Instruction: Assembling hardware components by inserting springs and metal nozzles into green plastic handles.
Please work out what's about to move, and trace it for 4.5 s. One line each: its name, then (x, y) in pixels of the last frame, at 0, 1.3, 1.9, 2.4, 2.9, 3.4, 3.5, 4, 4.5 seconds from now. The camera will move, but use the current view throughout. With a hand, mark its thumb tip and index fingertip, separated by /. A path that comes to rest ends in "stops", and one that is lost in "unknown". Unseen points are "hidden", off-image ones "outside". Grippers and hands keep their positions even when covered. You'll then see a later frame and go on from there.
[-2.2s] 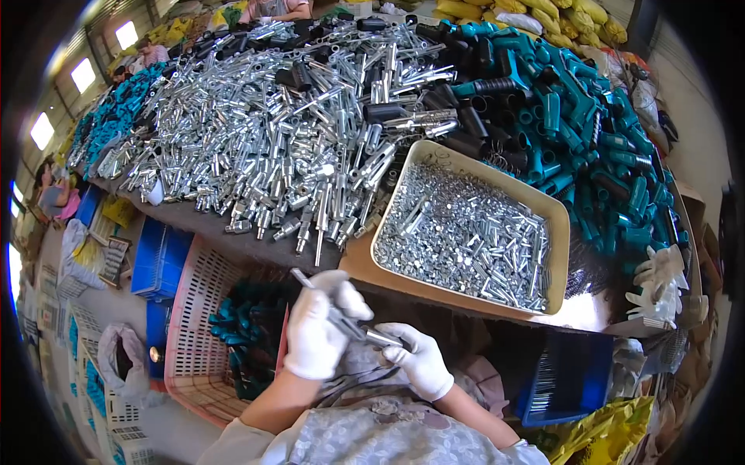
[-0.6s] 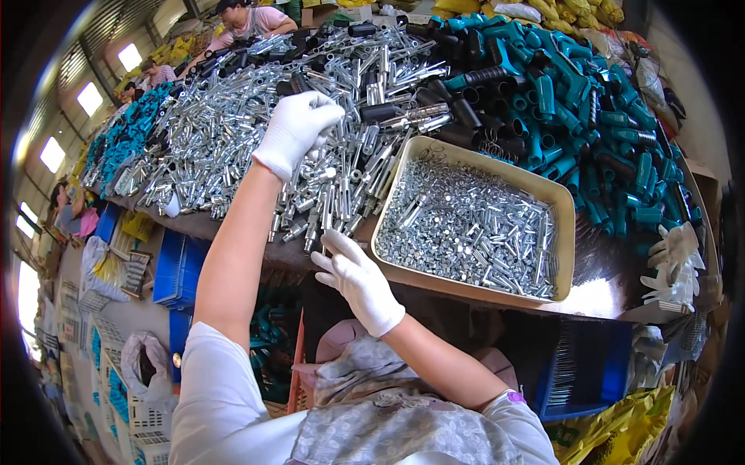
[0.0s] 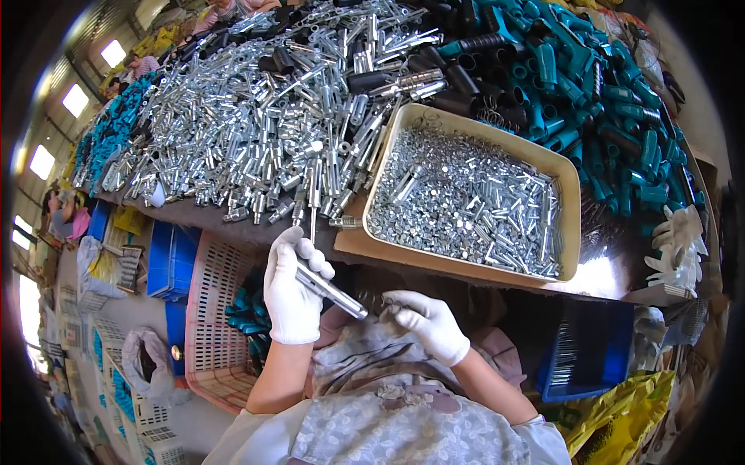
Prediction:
slotted metal valve body: (329, 291) (425, 336) (437, 343) (445, 323) (379, 299) (382, 302) (382, 303) (390, 330) (406, 345)
thin metal plunger rod: hidden hidden hidden (500, 346) (423, 334) (421, 338) (421, 338) (493, 316) (469, 331)
small coil spring: hidden hidden hidden hidden (409, 271) (413, 275) (414, 276) (430, 316) (446, 338)
left hand: (279, 243)/(297, 229) (422, 349)/(426, 330) (429, 356)/(432, 335) (434, 354)/(437, 320) (378, 318)/(373, 295) (379, 317)/(376, 297) (380, 319)/(377, 299) (387, 346)/(385, 321) (401, 357)/(403, 335)
right hand: (396, 314)/(386, 295) (567, 319)/(568, 312) (555, 323)/(553, 319) (506, 351)/(508, 334) (418, 349)/(420, 328) (420, 351)/(420, 335) (421, 351)/(419, 338) (501, 322)/(499, 316) (467, 338)/(468, 330)

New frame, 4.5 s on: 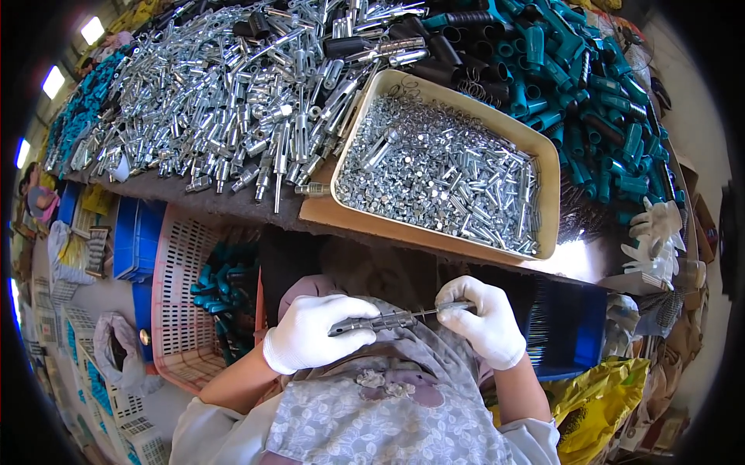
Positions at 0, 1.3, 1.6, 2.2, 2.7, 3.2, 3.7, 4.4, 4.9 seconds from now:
slotted metal valve body: (376, 322) (385, 314) (393, 311) (381, 313) (381, 315) (387, 306) (372, 329) (398, 319) (417, 311)
small coil spring: (419, 315) (425, 305) (423, 305) (420, 305) (422, 307) (432, 296) hidden hidden hidden
teal plastic handle: hidden hidden hidden hidden hidden (482, 296) (423, 330) (400, 342) (413, 312)
left hand: (371, 336)/(372, 312) (381, 326)/(380, 303) (384, 324)/(386, 304) (373, 328)/(374, 306) (374, 331)/(376, 309) (380, 321)/(381, 296) (390, 351)/(396, 307) (406, 365)/(422, 324) (406, 340)/(411, 296)
right hand: (441, 316)/(442, 307) (424, 336)/(423, 306) (430, 334)/(423, 305) (578, 170)/(579, 169) (573, 169)/(581, 167) (501, 310)/(499, 294) (430, 341)/(431, 316) (412, 343)/(403, 309) (486, 196)/(490, 196)

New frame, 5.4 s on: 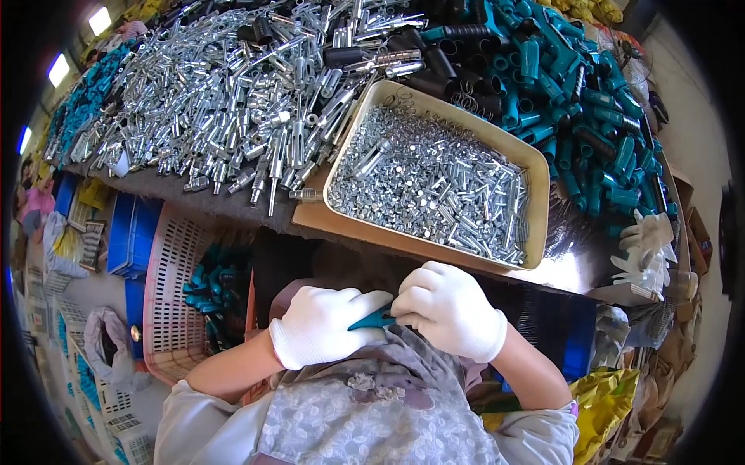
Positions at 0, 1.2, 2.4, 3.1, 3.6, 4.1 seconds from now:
teal plastic handle: (375, 319) (381, 327) (389, 340) (388, 333) (373, 336) (380, 345)
small metal pin: hidden hidden (402, 334) (435, 336) hidden hidden
left hand: (380, 335)/(386, 301) (380, 343)/(388, 310) (385, 352)/(392, 325) (374, 354)/(382, 319) (376, 350)/(382, 318) (375, 361)/(383, 329)
right hand: (403, 321)/(401, 314) (412, 330)/(416, 323) (418, 328)/(414, 325) (439, 339)/(442, 332) (401, 354)/(400, 343) (404, 337)/(404, 333)

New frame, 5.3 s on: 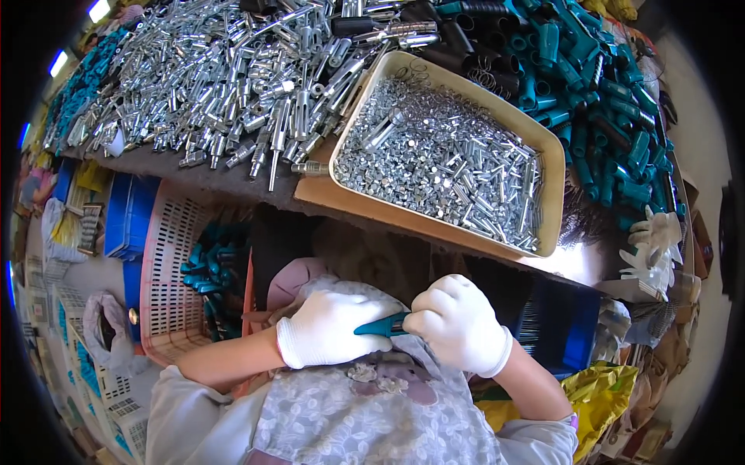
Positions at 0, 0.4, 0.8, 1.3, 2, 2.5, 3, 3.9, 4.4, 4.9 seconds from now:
slotted metal valve body: hidden hidden (410, 321) (410, 329) (406, 325) (412, 323) (407, 320) hidden hidden (271, 284)
teal plastic handle: (384, 325) (389, 324) (404, 320) (404, 328) (400, 324) (407, 323) (402, 319) (362, 263) (315, 248) (313, 244)
small metal pin: hidden hidden hidden hidden hidden hidden hidden (347, 256) (304, 242) (309, 239)
metal nozzle with long stem: (277, 144) (277, 144) (277, 144) (277, 144) (277, 144) (277, 144) (277, 144) (277, 144) (277, 144) (282, 126)
left hand: (386, 339)/(397, 309) (381, 346)/(394, 310) (389, 344)/(399, 305) (391, 351)/(404, 314) (388, 345)/(401, 308) (393, 345)/(405, 310) (386, 341)/(400, 306) (326, 296)/(349, 287) (294, 291)/(303, 251) (303, 294)/(291, 241)
right hand: (417, 333)/(414, 324) (426, 333)/(426, 323) (441, 313)/(439, 308) (420, 318)/(413, 311) (420, 319)/(410, 309) (421, 324)/(409, 311) (419, 328)/(414, 298) (335, 429)/(342, 412) (293, 140)/(276, 136) (321, 148)/(304, 119)

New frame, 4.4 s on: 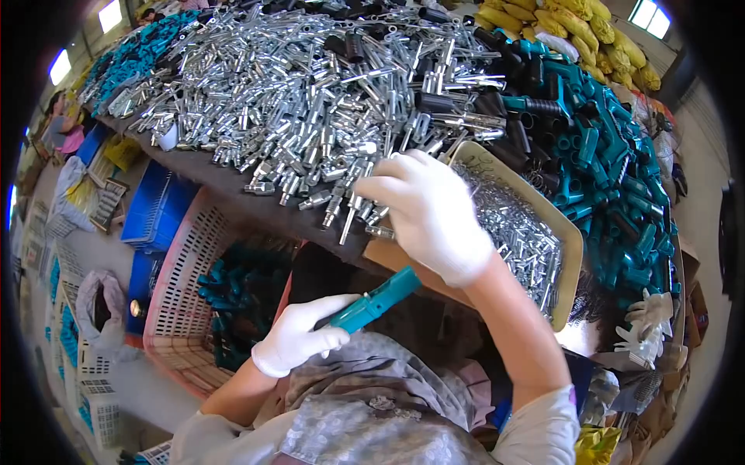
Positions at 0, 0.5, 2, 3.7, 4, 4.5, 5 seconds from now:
slotted metal valve body: hidden (326, 327) hidden hidden hidden (441, 328) (407, 366)
teal plastic handle: (375, 302) (373, 299) (461, 348) (428, 358) (424, 341) (436, 326) (449, 310)
metal nozzle with long stem: (354, 205) (386, 197) hidden hidden hidden hidden hidden
left hand: (353, 338)/(359, 302) (355, 340)/(353, 293) (430, 365)/(455, 338) (416, 371)/(445, 323) (423, 361)/(443, 308) (419, 347)/(428, 312) (437, 334)/(440, 306)
right hand: (392, 211)/(377, 204) (411, 224)/(404, 196) (446, 357)/(455, 344) (429, 374)/(435, 344) (449, 346)/(453, 328) (505, 270)/(507, 260) (444, 326)/(458, 319)

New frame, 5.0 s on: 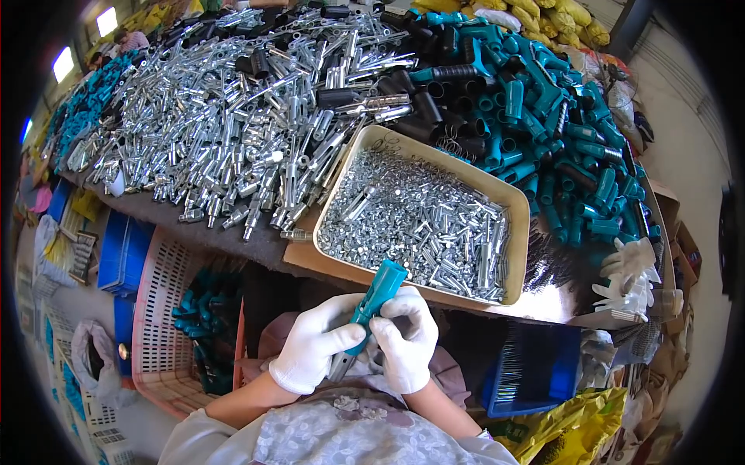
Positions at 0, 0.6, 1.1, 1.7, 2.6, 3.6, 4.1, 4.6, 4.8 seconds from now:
slotted metal valve body: (341, 364) (330, 364) (326, 359) (336, 371) hidden hidden hidden hidden hidden
teal plastic handle: (375, 301) (366, 303) (359, 298) (367, 315) (390, 358) (390, 342) (397, 345) (388, 341) (398, 342)
black grip sleeve: hidden hidden (464, 217) (401, 323) (394, 357) (393, 341) (400, 345) (390, 341) (400, 341)
left hand: (363, 328)/(368, 299) (344, 330)/(370, 300) (342, 318)/(360, 301) (355, 340)/(365, 311) (396, 385)/(400, 337) (397, 369)/(397, 320) (403, 373)/(404, 323) (396, 369)/(393, 318) (403, 369)/(401, 318)
right hand: (371, 319)/(385, 309) (459, 168)/(455, 155) (482, 231)/(480, 209) (385, 347)/(408, 282) (537, 221)/(532, 215) (541, 212)/(537, 209) (520, 212)/(522, 205) (530, 214)/(531, 210) (528, 208)/(531, 203)

